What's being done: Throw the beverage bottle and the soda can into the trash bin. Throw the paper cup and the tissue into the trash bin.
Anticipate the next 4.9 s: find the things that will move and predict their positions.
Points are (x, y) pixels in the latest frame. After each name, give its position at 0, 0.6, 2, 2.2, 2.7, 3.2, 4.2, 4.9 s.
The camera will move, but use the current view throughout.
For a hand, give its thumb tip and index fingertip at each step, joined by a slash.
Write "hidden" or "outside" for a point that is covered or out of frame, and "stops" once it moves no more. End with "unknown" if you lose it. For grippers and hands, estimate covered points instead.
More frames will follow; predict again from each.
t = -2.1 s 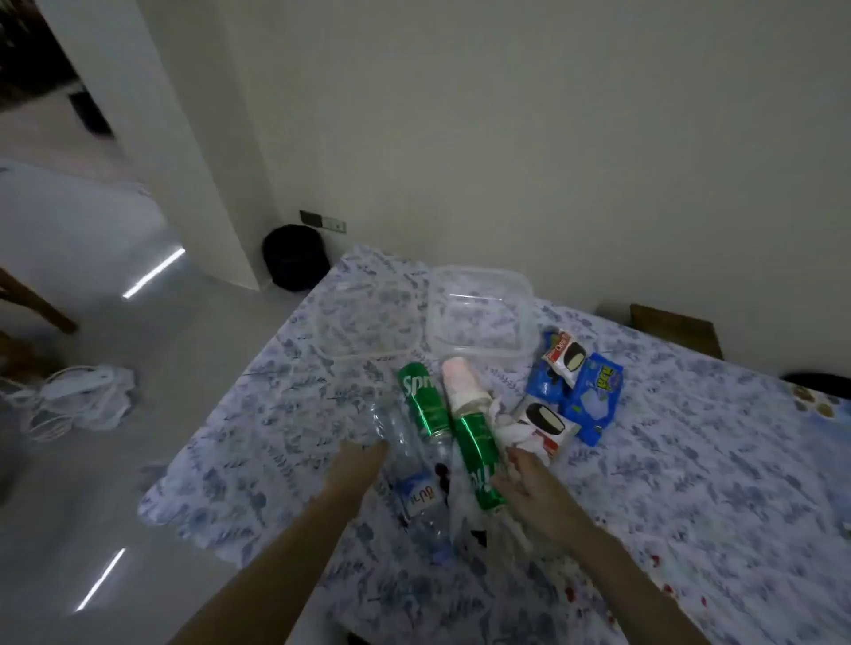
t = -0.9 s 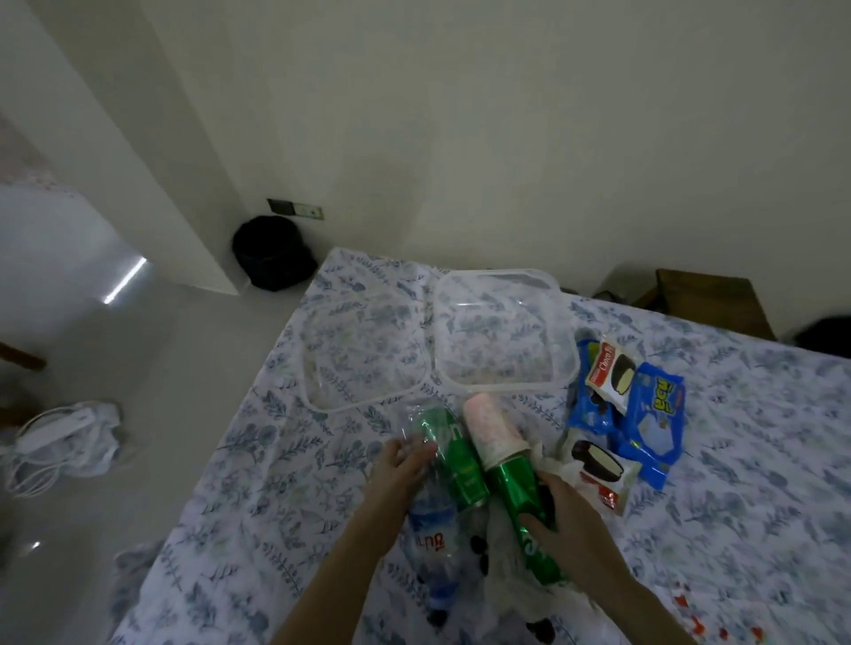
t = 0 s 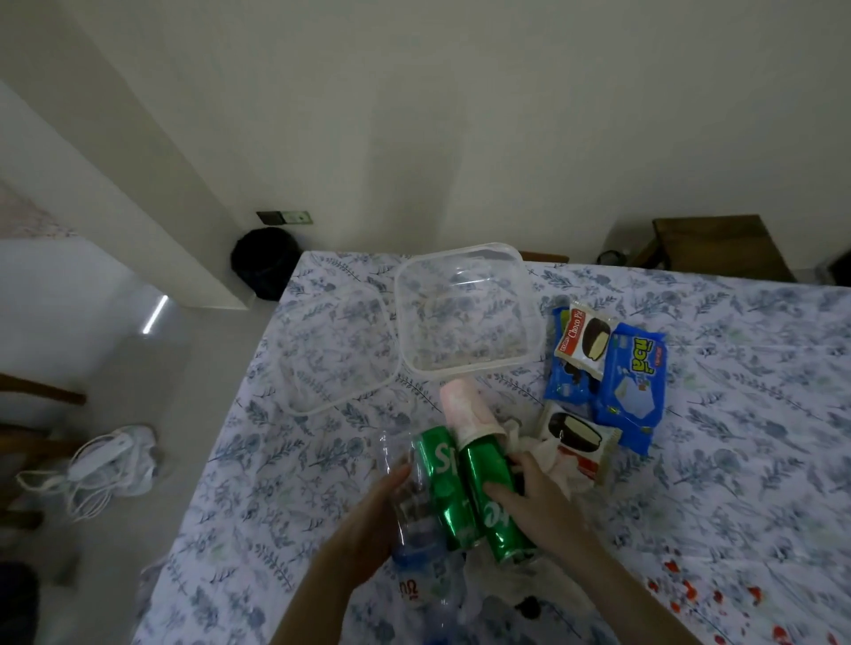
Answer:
clear plastic water bottle: (419, 545) (340, 620) (90, 547) (116, 536) (228, 527) (287, 514) hidden hidden
green Sprite can: (447, 488) (382, 557) (142, 498) (152, 495) (244, 500) hidden hidden hidden
green Sprite can: (497, 499) (416, 577) (143, 486) (145, 480) (243, 483) hidden hidden hidden
left hand: (411, 462)/(433, 467) (339, 530)/(371, 534) (79, 477)/(111, 486) (105, 467)/(139, 479) (221, 470)/(247, 487) (264, 482)/(268, 490) (203, 464)/(207, 468) (379, 569)/(380, 561)
right hand: (483, 480)/(494, 457) (405, 545)/(413, 508) (130, 470)/(149, 463) (138, 466)/(154, 457) (237, 471)/(248, 470) (275, 484)/(289, 485) (214, 509)/(244, 491) outside/(481, 625)

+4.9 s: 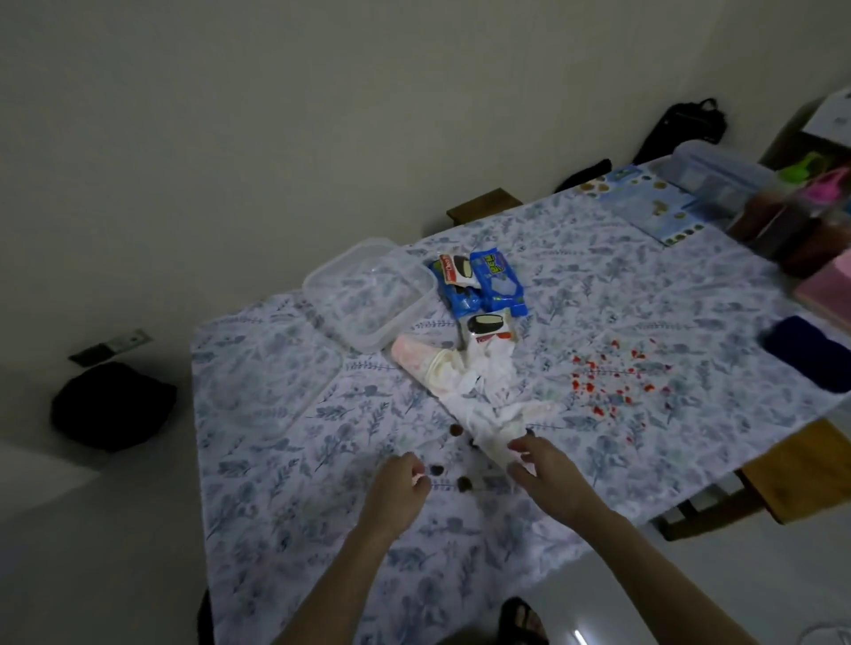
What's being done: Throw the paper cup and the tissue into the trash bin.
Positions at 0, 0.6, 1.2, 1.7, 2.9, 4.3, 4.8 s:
pink paper cup: (424, 362) (424, 362) (429, 365) (421, 378) (420, 393) (427, 398) (428, 397)
crumpled white tissue: (492, 399) (489, 395) (487, 376) (463, 374) (478, 370) (520, 370) (504, 369)
left hand: (426, 473)/(422, 474) (416, 432)/(414, 426) (412, 395)/(411, 341) (414, 388)/(408, 350) (442, 404)/(408, 385) (444, 412)/(412, 390) (452, 407)/(415, 392)
right hand: (509, 463)/(509, 447) (501, 451)/(514, 381) (515, 392)/(513, 374) (466, 365)/(475, 344) (500, 366)/(483, 342) (534, 386)/(529, 362) (519, 383)/(514, 363)

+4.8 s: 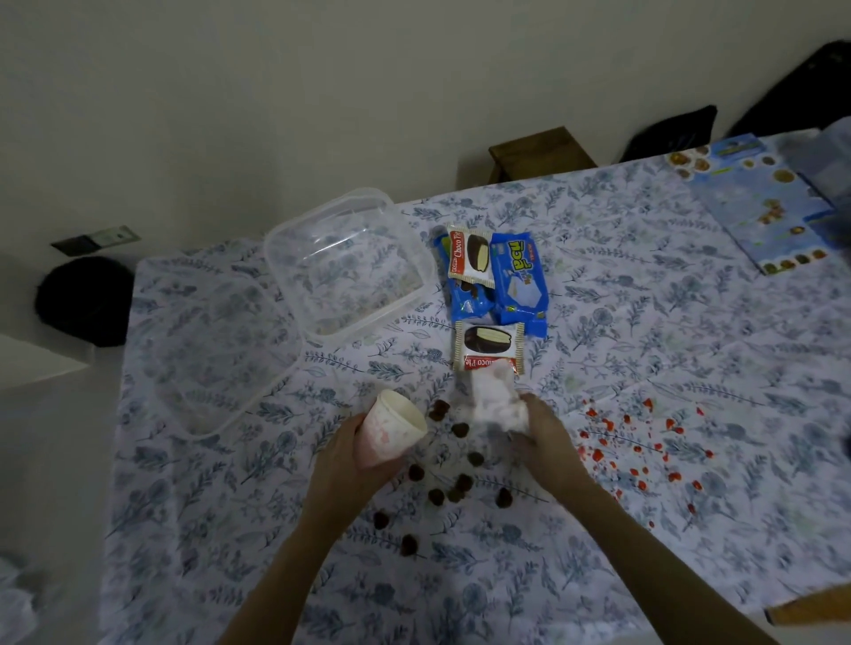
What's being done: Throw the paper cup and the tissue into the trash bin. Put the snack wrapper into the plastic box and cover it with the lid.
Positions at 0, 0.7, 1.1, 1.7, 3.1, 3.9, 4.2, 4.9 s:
pink paper cup: (388, 430) (391, 432) (356, 441) outside (64, 616) (153, 545) hidden hidden
crumpled white tissue: (497, 399) (504, 406) (425, 389) (109, 609) (100, 581) (169, 532) (76, 555) hidden
left hand: (409, 461)/(374, 418) (404, 464)/(371, 419) (382, 476)/(341, 436) outside (70, 623)/(63, 617) (163, 570)/(167, 562) (62, 543)/(68, 544) outside
right hand: (507, 433)/(509, 402) (516, 446)/(521, 404) (441, 421)/(438, 378) (137, 616)/(124, 585) (105, 585)/(102, 575) (173, 539)/(188, 521) (67, 536)/(81, 517) outside

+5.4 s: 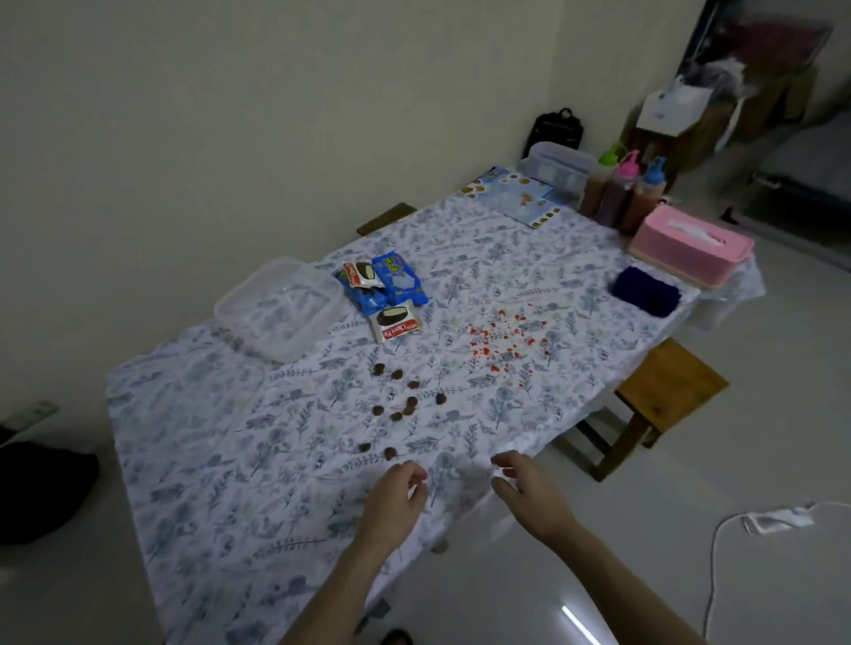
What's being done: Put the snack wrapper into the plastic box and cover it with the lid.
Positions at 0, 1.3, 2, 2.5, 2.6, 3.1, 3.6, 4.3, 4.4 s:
Choco Pie packet: (362, 274) (362, 268) (369, 272) (291, 287) (284, 302) (271, 324) (276, 329) stops
Choco Pie packet: (395, 322) (392, 323) (404, 313) (327, 274) (309, 280) (305, 317) stops
left hand: (424, 481)/(427, 477) (371, 282)/(371, 268) (373, 272)/(372, 260) (296, 283)/(293, 270) (287, 300)/(288, 291) (292, 330)/(279, 313) (346, 273)/(345, 269) (398, 297)/(387, 287) (404, 292)/(393, 283)
right hand: (494, 474)/(492, 458) (391, 316)/(380, 303) (405, 313)/(397, 293) (321, 275)/(322, 257) (302, 280)/(301, 262) (293, 309)/(303, 314) (381, 259)/(379, 252) (409, 285)/(402, 264) (412, 282)/(406, 262)

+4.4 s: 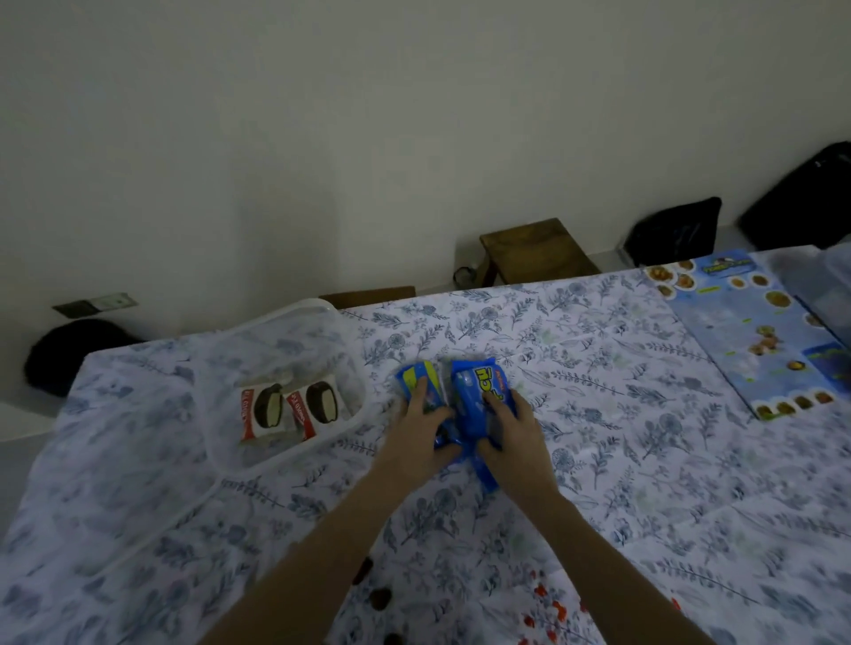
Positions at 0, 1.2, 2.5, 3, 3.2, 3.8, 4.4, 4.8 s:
narrow blue Oreo pack: (429, 403) (249, 405) (258, 410) stops
wide blue wafer pack: (481, 412) (296, 393) (309, 388) stops
clear plastic lid: (130, 481) (130, 481) (139, 470) (99, 479) (107, 408) (227, 291) (279, 355) (298, 371)
left hand: (461, 445)/(456, 413) (275, 425)/(265, 387) (53, 570)/(55, 543) outside outside (26, 334)/(115, 370) (177, 370)/(149, 348) (226, 414)/(184, 386)
right hand: (482, 434)/(491, 390) (273, 405)/(315, 374) (182, 474)/(179, 438) (174, 461)/(169, 444) (174, 406)/(163, 373) (325, 292)/(307, 257) (328, 338)/(319, 314) (341, 373)/(350, 336)

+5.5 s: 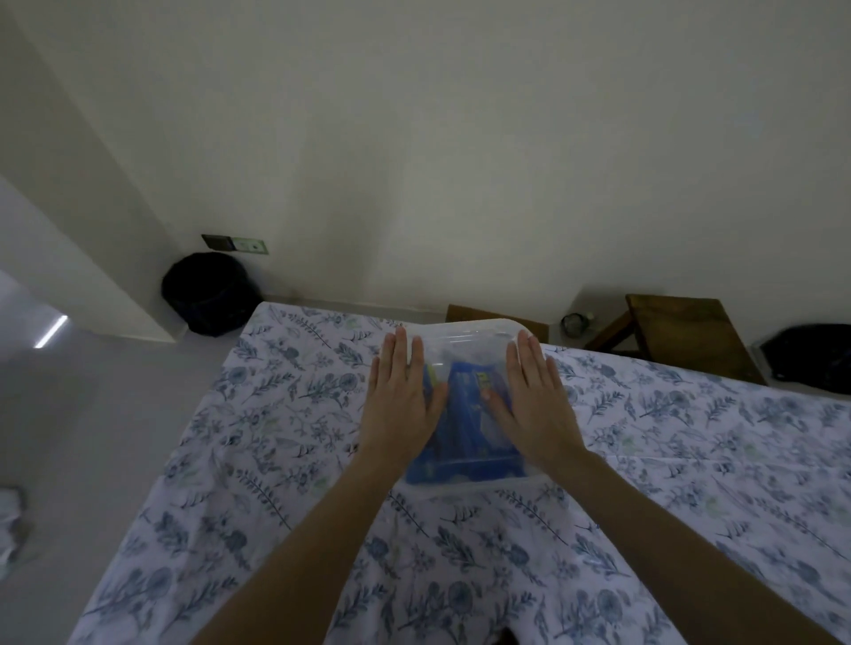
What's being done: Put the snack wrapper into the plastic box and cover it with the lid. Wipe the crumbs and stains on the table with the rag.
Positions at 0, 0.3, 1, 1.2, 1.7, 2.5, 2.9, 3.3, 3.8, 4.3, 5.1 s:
narrow blue Oreo pack: (431, 423) (431, 423) (420, 422) (409, 412) (316, 402) stops
wide blue wafer pack: (484, 419) (484, 419) (483, 422) (473, 414) (381, 415) stops
clear plastic lid: (465, 395) (471, 396) (463, 401) (453, 393) (362, 392) stops
clear plastic box: (465, 410) (465, 410) (462, 414) (452, 406) (359, 405) stops
left hand: (445, 381)/(413, 335) (446, 381)/(414, 336) (430, 438)/(404, 386) (413, 428)/(392, 385) (338, 430)/(312, 388) (433, 589)/(444, 559) outside outside outside outside outside/(323, 625)
right hand: (487, 384)/(515, 340) (483, 386)/(513, 342) (507, 430)/(547, 392) (475, 433)/(536, 392) (340, 483)/(422, 394) (496, 640)/(512, 578) outside outside outside outside outside/(569, 599)

